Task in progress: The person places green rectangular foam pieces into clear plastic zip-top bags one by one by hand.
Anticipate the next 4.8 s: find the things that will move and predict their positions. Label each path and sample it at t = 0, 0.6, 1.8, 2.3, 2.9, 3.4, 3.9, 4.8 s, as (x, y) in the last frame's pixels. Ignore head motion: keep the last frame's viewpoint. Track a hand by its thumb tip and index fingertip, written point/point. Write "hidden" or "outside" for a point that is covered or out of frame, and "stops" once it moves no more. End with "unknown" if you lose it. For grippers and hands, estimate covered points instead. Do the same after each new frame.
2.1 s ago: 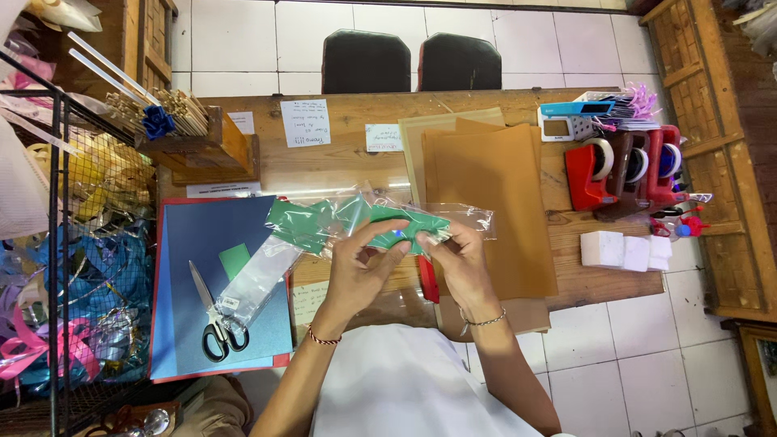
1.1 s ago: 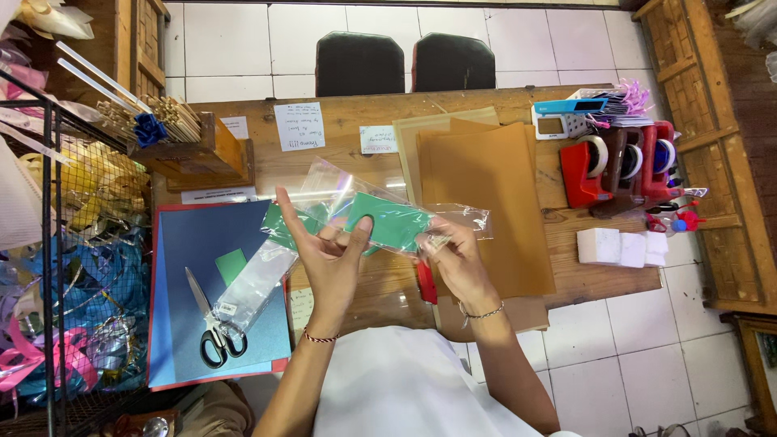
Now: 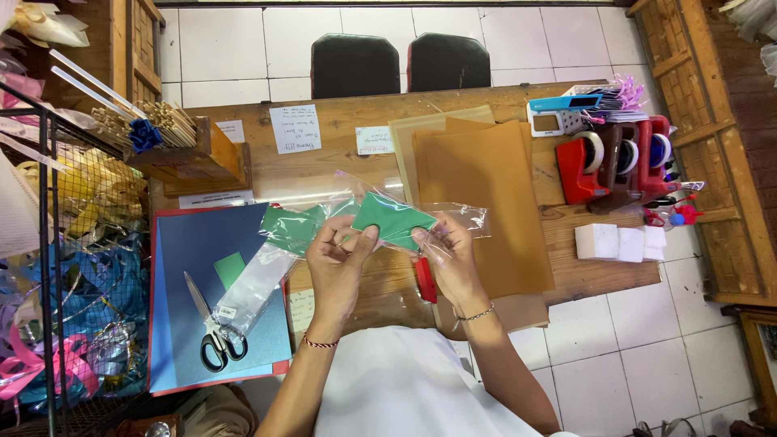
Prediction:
green foam rectangle: (393, 221) (386, 218) (342, 214) (281, 226) (306, 223) (306, 223) (306, 223) hidden
clear plastic bag: (393, 220) (392, 221) (357, 219) (304, 227) (323, 222) (323, 222) (323, 222) hidden
clear plastic bag: (454, 220) (454, 220) (454, 220) (454, 220) (459, 222) (463, 225) (459, 208) (322, 228)
left hand: (371, 231)/(358, 219) (364, 227)/(356, 213) (334, 222)/(329, 217) (279, 226)/(260, 225) (313, 260)/(289, 244) (388, 262)/(388, 247) (449, 265)/(440, 220) (315, 242)/(290, 213)
right hand: (413, 229)/(418, 232) (414, 234)/(414, 232) (410, 231)/(410, 224) (374, 244)/(382, 236) (455, 239)/(477, 239) (474, 232)/(486, 235) (446, 226)/(476, 222) (361, 243)/(377, 232)

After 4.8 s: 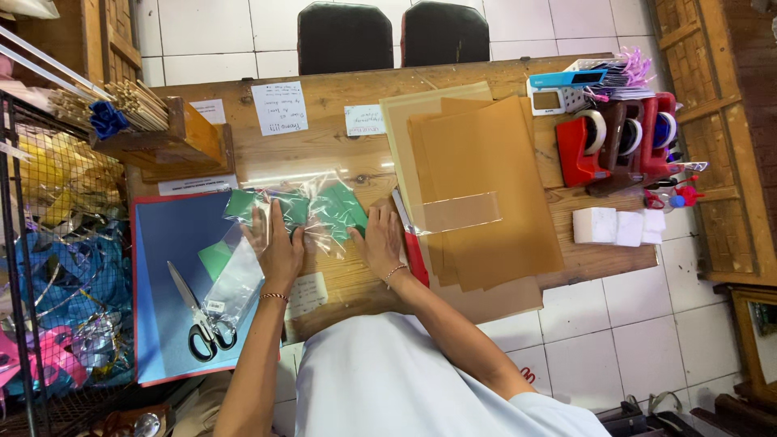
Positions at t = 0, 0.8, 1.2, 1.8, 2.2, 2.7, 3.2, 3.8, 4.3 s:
clear plastic bag: (303, 218) (286, 213) (273, 210) (269, 211) (270, 209) (309, 197) (330, 207) (332, 209) (281, 239)
stack of green foam rectangles: (340, 209) (343, 219) (328, 221) (314, 208) (337, 199) (389, 216) (379, 223) stops
red utility knife: (410, 243) (410, 243) (410, 243) (410, 243) (410, 243) (411, 241) (411, 239) (420, 248) (366, 257)
left hand: (302, 229)/(275, 199) (328, 234)/(288, 205) (298, 223)/(269, 202) (294, 222)/(265, 200) (294, 221)/(266, 199) (304, 199)/(302, 187) (334, 223)/(332, 209) (334, 225)/(329, 210) (303, 245)/(296, 231)
right hand: (350, 230)/(367, 218) (349, 251)/(350, 220) (336, 261)/(336, 216) (305, 241)/(327, 184) (340, 212)/(359, 185) (396, 225)/(402, 212) (406, 261)/(420, 231) (422, 230)/(412, 244) (360, 242)/(351, 238)

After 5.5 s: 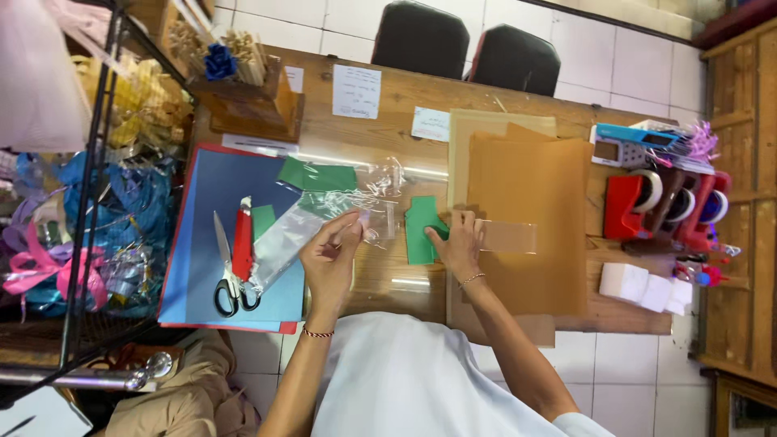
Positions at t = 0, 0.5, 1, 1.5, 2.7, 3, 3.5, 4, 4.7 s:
clear plastic bag: (367, 218) (416, 213) (439, 222) (453, 238) (452, 242) (458, 240) (454, 236) (453, 231) (458, 238)
green foam rectangle: (435, 227) (448, 230) (491, 258) (469, 266) (456, 245) (455, 237) (458, 236) (449, 227) (443, 224)
left hand: (357, 227)/(354, 216) (426, 217)/(422, 203) (451, 227)/(449, 215) (462, 239)/(461, 227) (452, 253)/(452, 219) (453, 240)/(437, 178) (455, 219)/(370, 159) (439, 221)/(371, 160) (457, 230)/(410, 166)
right hand: (427, 233)/(448, 215) (450, 233)/(452, 237) (507, 259)/(501, 245) (484, 268)/(479, 249) (463, 254)/(466, 251) (463, 251)/(468, 251) (466, 251)/(475, 255) (474, 255)/(472, 250) (475, 245)/(476, 245)

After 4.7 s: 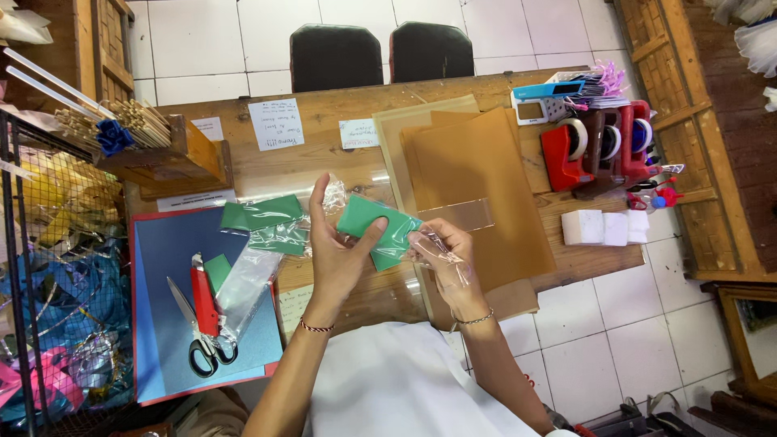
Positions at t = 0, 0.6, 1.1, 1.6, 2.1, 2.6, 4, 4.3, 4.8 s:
clear plastic bag: (396, 234) (285, 214) stops
clear plastic bag: (454, 217) (451, 219) (448, 224) (423, 227) (357, 218) (354, 208) (363, 206) (367, 208) (371, 211)
green foam rectangle: (379, 225) (270, 215) stops
green foam rectangle: hidden hidden hidden hidden (393, 229) (435, 210) (409, 226) (405, 228) (399, 234)
left hand: (382, 227)/(323, 181) (277, 213)/(231, 194) (332, 241)/(298, 215) (445, 256)/(432, 214) (349, 223)/(344, 202) (350, 211)/(339, 194) (361, 202)/(343, 190) (366, 201)/(349, 190) (374, 202)/(357, 193)
right hand: (410, 236)/(413, 235) (464, 221)/(485, 214) (466, 226)/(481, 223) (437, 231)/(441, 231) (391, 244)/(404, 223) (444, 222)/(447, 209) (417, 236)/(419, 220) (415, 236)/(415, 221) (406, 243)/(407, 225)

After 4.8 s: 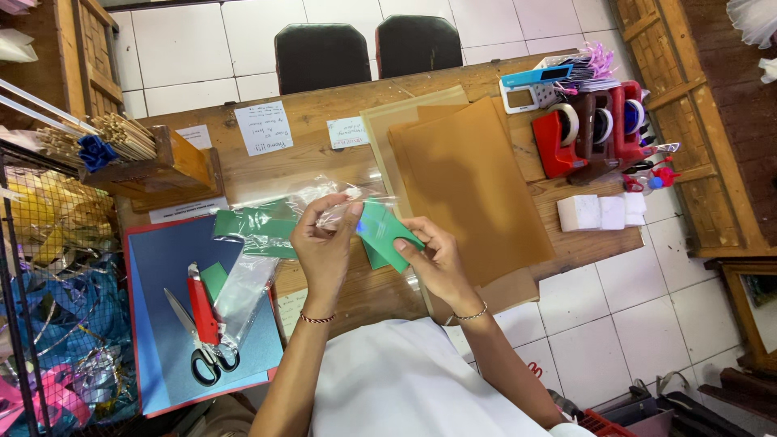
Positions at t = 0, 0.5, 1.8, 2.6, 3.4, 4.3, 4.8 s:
clear plastic bag: (358, 214) (374, 219) (372, 218) (392, 228) (276, 212) (283, 215) (283, 215)
green foam rectangle: (390, 234) (376, 211) (384, 222) (376, 219) (258, 216) stops
pack of clear plastic bags: (243, 295) (243, 295) (243, 295) (243, 295) (243, 295) (246, 312) (280, 224)
left hand: (361, 204)/(343, 196) (382, 229)/(367, 202) (362, 220)/(280, 189) (374, 230)/(310, 187) (279, 223)/(222, 211) (269, 318)/(222, 305) (312, 220)/(260, 210)
right hand: (397, 243)/(397, 225) (392, 231)/(400, 218) (398, 235)/(400, 238) (405, 233)/(406, 240) (408, 249)/(406, 233) (401, 263)/(397, 250) (337, 307)/(337, 247)

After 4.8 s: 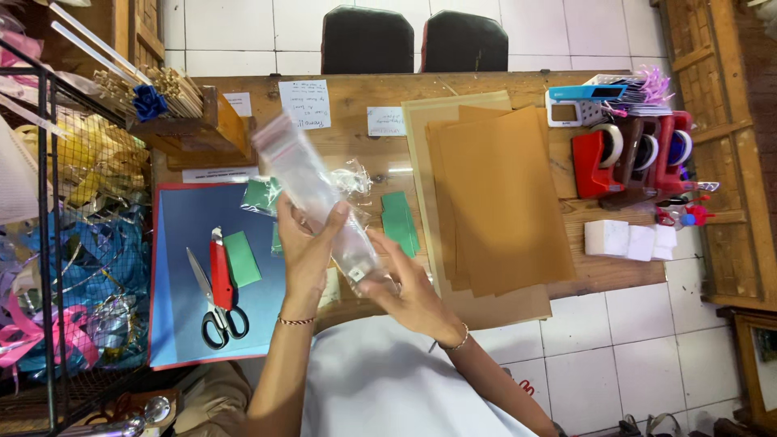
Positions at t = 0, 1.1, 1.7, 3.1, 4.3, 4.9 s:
pack of clear plastic bags: (318, 200) (417, 267) (308, 258) (273, 260) stops
thin bunch of clear plastic bags: hidden hidden (455, 192) (471, 210) stops
clear plastic bag: hidden hidden hidden (363, 204) (394, 205) (408, 212)
left hand: (351, 200)/(299, 183) (417, 249)/(417, 262) (311, 256)/(323, 250) (380, 222)/(368, 199) (392, 214)/(386, 196) (406, 222)/(401, 203)
right hand: (361, 291)/(369, 231) (447, 219)/(438, 212) (511, 194)/(510, 187) (417, 239)/(426, 228) (450, 252)/(453, 226) (452, 255)/(457, 226)

